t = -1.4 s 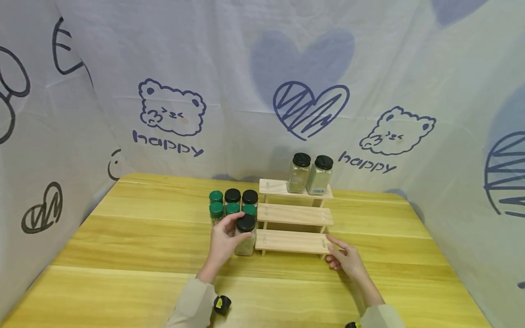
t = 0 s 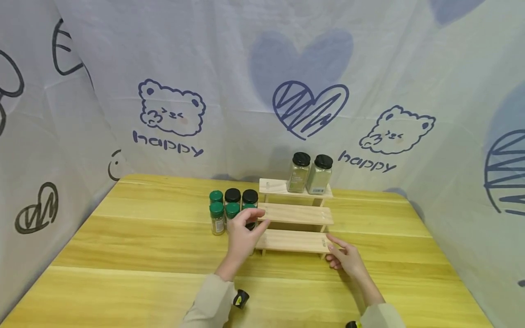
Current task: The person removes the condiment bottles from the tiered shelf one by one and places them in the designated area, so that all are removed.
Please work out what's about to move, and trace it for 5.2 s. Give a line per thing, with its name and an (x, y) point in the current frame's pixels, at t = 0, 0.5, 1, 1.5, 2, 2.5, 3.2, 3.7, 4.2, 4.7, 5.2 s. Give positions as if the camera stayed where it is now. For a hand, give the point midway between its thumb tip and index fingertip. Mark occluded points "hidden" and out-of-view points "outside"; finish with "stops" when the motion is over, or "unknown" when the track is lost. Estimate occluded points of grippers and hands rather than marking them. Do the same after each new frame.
black-lidded glass jar of brown spice: (299, 173) (299, 173) (299, 173) (299, 173) (299, 173) (299, 173) (298, 174) (300, 178) (299, 184) (297, 197) (296, 212)
left hand: (266, 214) (279, 204) (289, 189) (293, 174) (298, 165) (299, 160) (300, 161) (302, 166) (302, 173) (301, 185) (299, 200)

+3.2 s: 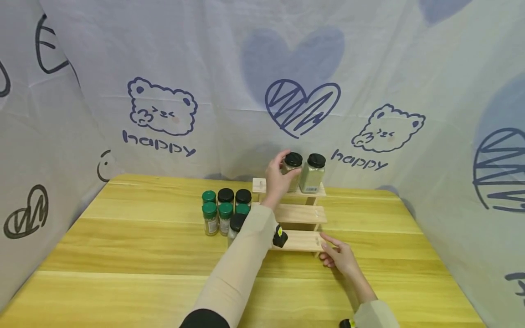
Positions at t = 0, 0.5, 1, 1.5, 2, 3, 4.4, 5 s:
black-lidded glass jar of brown spice: (291, 173) (293, 177) (292, 183) (290, 196) (289, 211) (270, 237) (220, 246) (217, 239)
left hand: (293, 160) (295, 165) (295, 172) (293, 184) (292, 199) (272, 225) (224, 230) (220, 226)

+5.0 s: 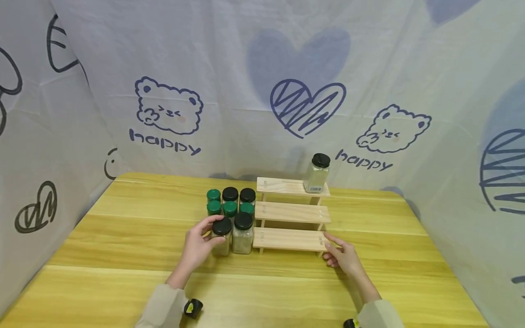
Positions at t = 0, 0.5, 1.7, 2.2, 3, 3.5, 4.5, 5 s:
left hand: (225, 224) (225, 224) (220, 218) (236, 224) (272, 226) (293, 211) (306, 177) (312, 166)

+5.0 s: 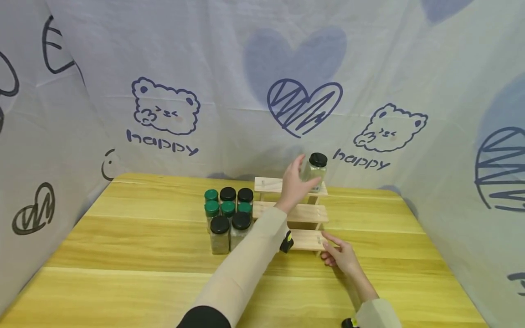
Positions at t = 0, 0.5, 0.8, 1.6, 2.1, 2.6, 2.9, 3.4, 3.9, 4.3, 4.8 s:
black-lidded labeled glass jar of pale spice: (315, 172) (315, 172) (315, 172) (316, 177) (314, 181) (311, 192) (308, 202) (300, 217) (287, 230) (274, 239) (254, 250)
left hand: (309, 165) (315, 163) (316, 163) (314, 167) (313, 171) (311, 183) (307, 191) (299, 206) (288, 218) (273, 226) (253, 236)

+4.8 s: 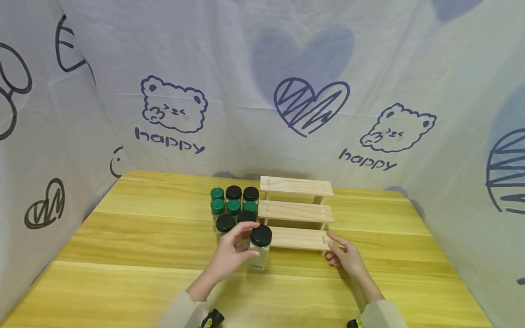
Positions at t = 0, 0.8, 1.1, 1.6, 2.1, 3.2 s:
black-lidded labeled glass jar of pale spice: (259, 248) (225, 251) (210, 247) (202, 235) (206, 231) hidden
left hand: (258, 235) (225, 239) (211, 235) (204, 223) (206, 220) unknown

